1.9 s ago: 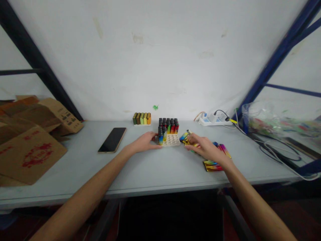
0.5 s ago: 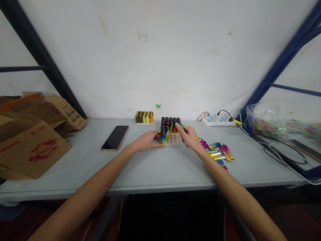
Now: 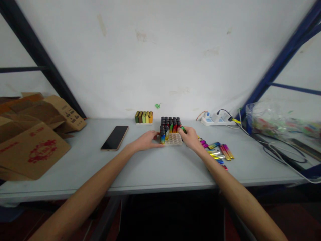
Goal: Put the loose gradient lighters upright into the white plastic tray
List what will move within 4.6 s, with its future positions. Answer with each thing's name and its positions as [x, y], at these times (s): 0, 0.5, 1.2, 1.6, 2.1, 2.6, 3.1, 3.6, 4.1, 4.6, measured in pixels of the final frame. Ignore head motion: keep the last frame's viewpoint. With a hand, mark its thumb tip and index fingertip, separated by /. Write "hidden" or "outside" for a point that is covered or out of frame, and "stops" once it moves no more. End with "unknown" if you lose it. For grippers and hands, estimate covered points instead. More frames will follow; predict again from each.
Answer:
green-yellow gradient lighter: [183, 131] [181, 132] [179, 132] [174, 136] [168, 137] stops
purple-yellow gradient lighter: hidden hidden hidden hidden hidden hidden hidden hidden [199, 134] [185, 126]
red-gold gradient lighter: [223, 167] [223, 167] [223, 167] [223, 167] [223, 167] [223, 167] [212, 164] [201, 157] [199, 159] [199, 159]
blue-gold gradient lighter: [215, 165] [215, 165] [215, 165] [215, 165] [215, 165] [215, 165] [212, 161] [205, 154] stops
right hand: [178, 128]/[183, 135] [173, 128]/[180, 136] [174, 128]/[176, 133] [171, 131]/[175, 136] [168, 137]/[170, 138] [185, 142]/[184, 138] [207, 165]/[204, 147] [201, 136]/[198, 135] [195, 135]/[197, 135] [182, 123]/[185, 128]

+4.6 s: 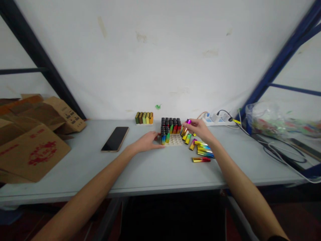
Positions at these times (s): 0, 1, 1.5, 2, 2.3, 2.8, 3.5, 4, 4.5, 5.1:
purple-yellow gradient lighter: [186, 127] [183, 135] [182, 134] [183, 135] [183, 135] [176, 139] [169, 139] stops
right hand: [183, 124]/[185, 128] [177, 132]/[183, 139] [174, 131]/[180, 139] [177, 134]/[183, 140] [176, 133]/[182, 140] [172, 135]/[179, 141] [169, 139]/[173, 142] [167, 141]/[170, 141] [192, 131]/[192, 134] [208, 148]/[208, 145]

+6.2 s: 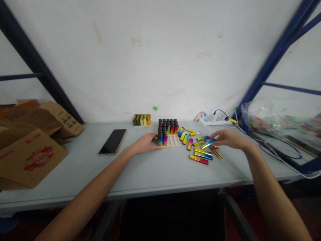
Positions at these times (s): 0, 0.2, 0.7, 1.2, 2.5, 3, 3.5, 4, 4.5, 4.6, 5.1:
blue-yellow gradient lighter: [209, 143] [206, 142] [187, 125] [179, 133] [180, 133] [180, 133] [173, 137] [170, 136] stops
right hand: [212, 144]/[210, 140] [209, 142]/[208, 140] [186, 116]/[184, 120] [176, 125]/[179, 133] [174, 130]/[180, 137] [174, 130]/[179, 137] [170, 133]/[173, 138] [170, 135]/[173, 138] [172, 136]/[172, 136] [180, 131]/[178, 132] [186, 129]/[187, 129]

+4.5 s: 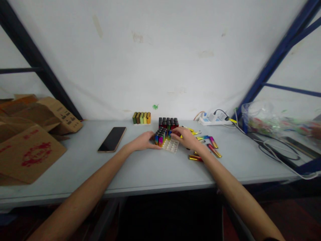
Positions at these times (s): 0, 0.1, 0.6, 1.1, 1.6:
shiny gold gradient lighter: [189, 129] [189, 129] [189, 129] [186, 123] [180, 131]
right hand: [172, 135]/[172, 134] [179, 130]/[178, 131] [186, 128]/[186, 128] [181, 124]/[184, 124] [177, 126]/[182, 136]

